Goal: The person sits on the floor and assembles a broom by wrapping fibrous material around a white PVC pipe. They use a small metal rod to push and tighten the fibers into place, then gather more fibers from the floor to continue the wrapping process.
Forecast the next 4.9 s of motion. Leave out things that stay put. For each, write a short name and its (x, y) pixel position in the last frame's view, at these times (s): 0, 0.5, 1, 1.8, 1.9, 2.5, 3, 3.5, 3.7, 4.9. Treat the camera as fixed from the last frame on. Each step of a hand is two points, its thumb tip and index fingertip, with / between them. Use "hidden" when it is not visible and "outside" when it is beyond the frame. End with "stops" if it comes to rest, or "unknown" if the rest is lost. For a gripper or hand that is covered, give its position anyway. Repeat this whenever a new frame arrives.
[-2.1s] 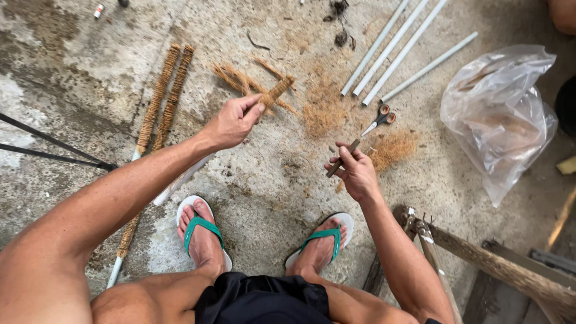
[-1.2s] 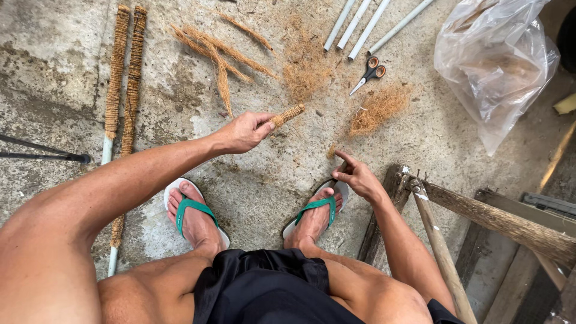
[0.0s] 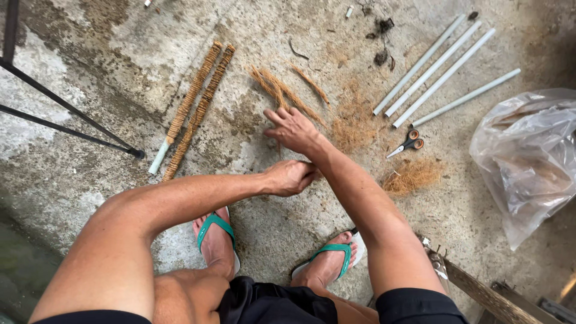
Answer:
white PVC pipe partly wrapped in fiber: (256, 184) (264, 184) (269, 185) (265, 190) (266, 191) (275, 194) (270, 194) stops
long coconut fiber strand: (279, 99) (326, 43) (355, 120) (358, 220) (345, 212) (313, 200) (314, 198) (320, 195) (322, 193) (325, 195)
twisted coconut fiber strand: (293, 96) (293, 96) (302, 119) (302, 107) stops
left hand: (319, 176)/(318, 175) (316, 177)/(311, 181) (322, 173)/(321, 182) (321, 172)/(326, 176) (324, 172)/(327, 178) (329, 173)/(327, 185) (324, 172)/(328, 179) (326, 173)/(330, 179) (330, 173)/(329, 183) (325, 172)/(327, 180)
right hand: (282, 132)/(266, 131) (332, 43)/(330, 32) (404, 107)/(396, 105) (359, 226)/(367, 218) (336, 226)/(342, 210) (314, 190)/(320, 178) (313, 193)/(339, 158) (335, 172)/(335, 164) (337, 173)/(339, 167) (333, 183)/(330, 169)

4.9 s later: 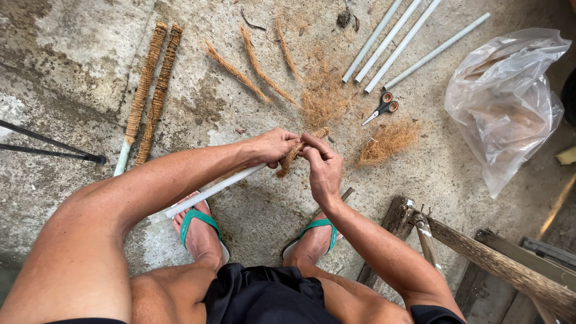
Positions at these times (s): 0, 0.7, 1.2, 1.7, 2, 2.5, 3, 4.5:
long coconut fiber strand: (290, 158) (280, 177) (276, 177) (256, 177) (268, 170) (260, 175) (261, 170) (257, 176)
left hand: (300, 138)/(304, 147) (299, 142)/(305, 148) (299, 140)/(296, 154) (304, 140)/(303, 154) (305, 140)/(309, 154) (308, 143)/(309, 155) (305, 146)/(309, 158) (296, 163)/(316, 154)
right hand: (309, 148)/(303, 134) (283, 162)/(293, 140) (292, 170)/(288, 164) (300, 159)/(297, 152) (308, 155)/(305, 152) (306, 162)/(303, 159) (301, 165)/(301, 161) (305, 156)/(307, 155)

